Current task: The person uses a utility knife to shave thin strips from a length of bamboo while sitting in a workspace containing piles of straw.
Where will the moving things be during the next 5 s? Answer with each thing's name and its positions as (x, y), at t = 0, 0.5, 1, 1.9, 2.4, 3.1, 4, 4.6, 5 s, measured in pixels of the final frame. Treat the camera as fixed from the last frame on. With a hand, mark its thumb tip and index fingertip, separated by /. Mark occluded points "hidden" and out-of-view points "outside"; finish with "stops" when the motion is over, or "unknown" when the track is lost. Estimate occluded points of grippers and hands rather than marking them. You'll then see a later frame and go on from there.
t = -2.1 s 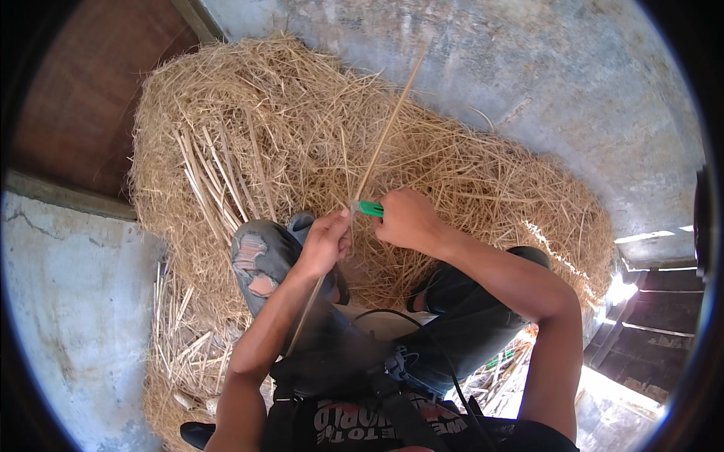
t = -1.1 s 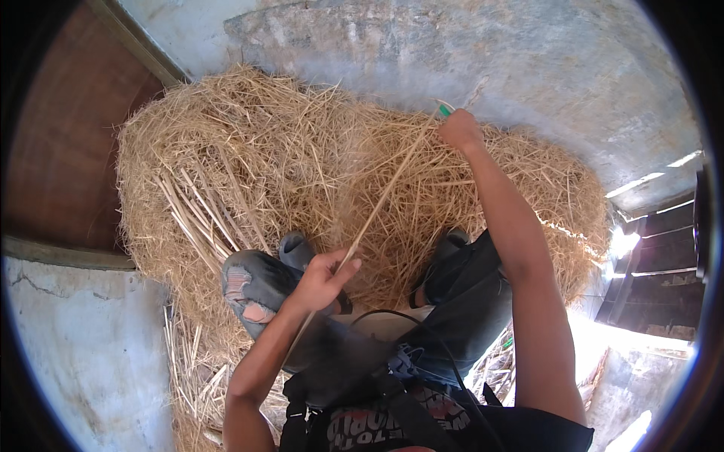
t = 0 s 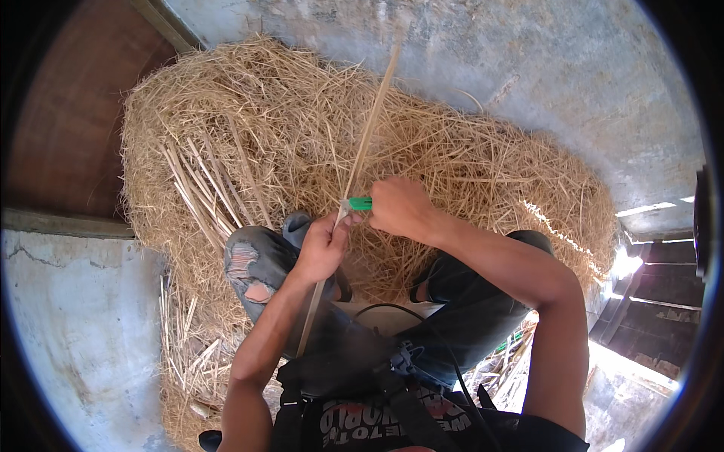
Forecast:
long bamboo strip: (344, 206) (341, 203) (347, 214) (334, 204) (351, 217) (344, 207) (362, 226) (356, 213) (350, 212)
green utility knife: (363, 205) (361, 187) (497, 95) (357, 185) (487, 90) (406, 132) (527, 93) (400, 158) (370, 195)
left hand: (347, 221)/(357, 223) (341, 221)/(350, 221) (348, 237)/(360, 236) (341, 219)/(339, 208) (353, 238)/(361, 225) (343, 225)/(357, 217) (353, 255)/(366, 247) (348, 234)/(367, 237) (344, 230)/(362, 235)
right hand: (382, 214)/(388, 208) (380, 189)/(386, 187) (489, 104)/(501, 113) (376, 191)/(381, 187) (477, 105)/(489, 116) (410, 152)/(418, 158) (516, 105)/(521, 111) (417, 178)/(422, 177) (394, 207)/(396, 202)

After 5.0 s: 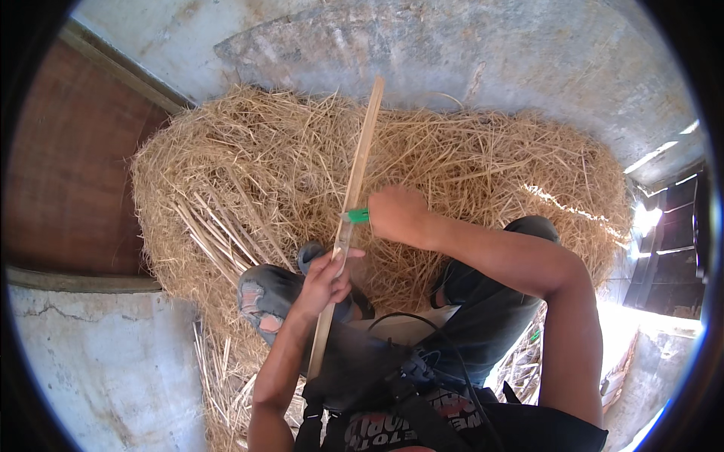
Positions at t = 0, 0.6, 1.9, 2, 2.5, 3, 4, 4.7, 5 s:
long bamboo strip: (344, 235) (356, 258) (333, 229) (332, 229) (333, 235) (331, 235) (341, 246) (327, 231) (335, 236)
green utility knife: (361, 216) (445, 92) (352, 250) (352, 247) (347, 229) (341, 221) (468, 83) (353, 222) (352, 231)
left hand: (340, 253)/(360, 253) (351, 274)/(373, 274) (332, 254)/(346, 252) (332, 253)/(346, 250) (334, 250)/(351, 251) (333, 248)/(341, 254) (339, 269)/(352, 280) (321, 243)/(339, 251) (331, 245)/(340, 256)
right hand: (385, 222)/(386, 217) (447, 107)/(453, 113) (362, 248)/(327, 237) (355, 250)/(331, 237) (353, 245)/(370, 233) (361, 224)/(365, 221) (469, 95)/(473, 98) (359, 228)/(370, 223) (367, 235)/(375, 231)

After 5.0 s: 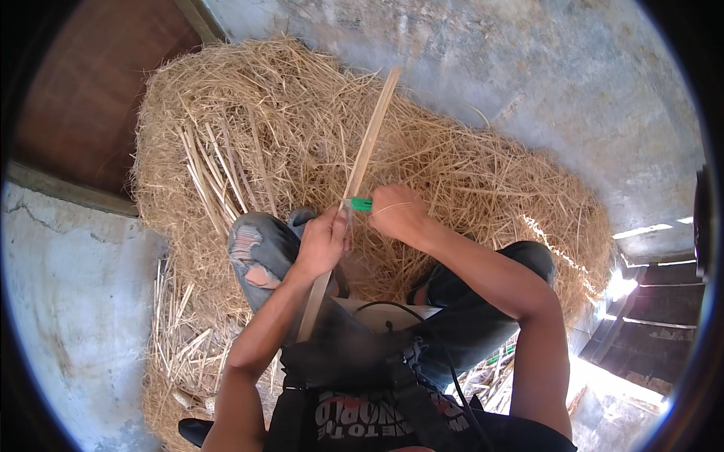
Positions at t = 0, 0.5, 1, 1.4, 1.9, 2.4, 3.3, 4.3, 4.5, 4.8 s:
long bamboo strip: (348, 203) (347, 215) (369, 230) (360, 209) (353, 207) (355, 201) (364, 208) (299, 146) (337, 164) (377, 153)
green utility knife: (363, 205) (374, 177) (458, 123) (476, 112) (380, 174) (377, 184) (448, 106) (442, 121) (455, 122) (489, 98)
left hand: (343, 211)/(347, 225) (344, 220)/(339, 231) (361, 239)/(354, 250) (351, 225)/(357, 239) (349, 223)/(356, 225) (353, 223)/(356, 224) (352, 240)/(354, 212) (340, 86)/(349, 58) (374, 123)/(384, 98) (425, 280)/(437, 230)
right hand: (378, 213)/(385, 211) (388, 182)/(393, 184) (464, 133)/(468, 136) (459, 112)/(464, 120) (354, 186)/(367, 198) (366, 186)/(383, 193) (428, 94)/(422, 116) (423, 93)/(400, 111) (436, 94)/(434, 116) (471, 77)/(462, 93)

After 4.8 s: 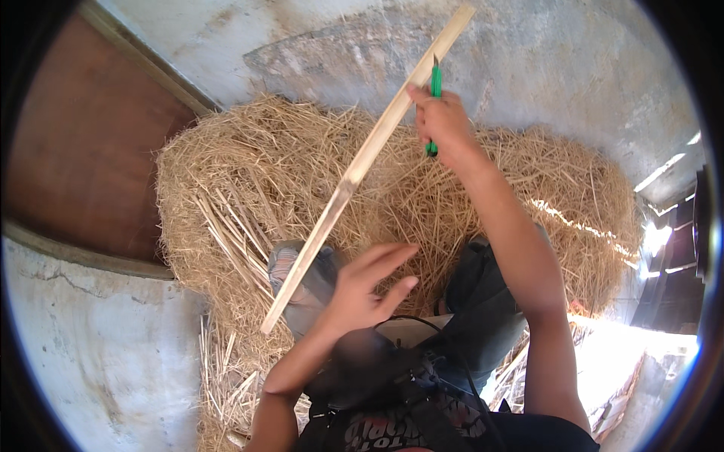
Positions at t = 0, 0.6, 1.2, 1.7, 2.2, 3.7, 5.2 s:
long bamboo strip: (350, 183) (390, 121) (438, 130) (354, 128) (335, 145) (282, 172) (339, 159)
green utility knife: (436, 99) (499, 70) (521, 70) (367, 184) (362, 196) (421, 95) (360, 173)
left hand: (411, 287)/(409, 237) (338, 224)/(309, 186) (377, 226)/(384, 222) (351, 210)/(365, 219) (341, 217)/(355, 227) (284, 256)/(296, 263) (337, 246)/(346, 258)
right hand: (411, 87)/(410, 105) (472, 54)/(484, 72) (496, 51)/(491, 58) (383, 192)/(389, 190) (378, 200)/(383, 196) (427, 115)/(431, 115) (373, 182)/(373, 182)

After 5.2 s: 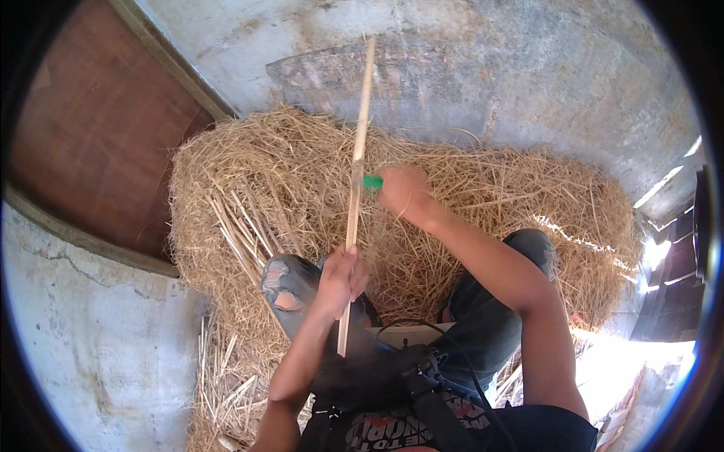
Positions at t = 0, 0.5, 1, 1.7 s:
long bamboo strip: (358, 165) (392, 181) (313, 209) (357, 198)
green utility knife: (373, 182) (435, 117) (464, 111) (388, 158)
left hand: (352, 245)/(360, 257) (364, 267)/(369, 284) (303, 294)/(312, 307) (338, 288)/(344, 300)
right hand: (385, 191)/(385, 191) (445, 127)/(445, 125) (463, 124)/(464, 124) (391, 169)/(389, 162)

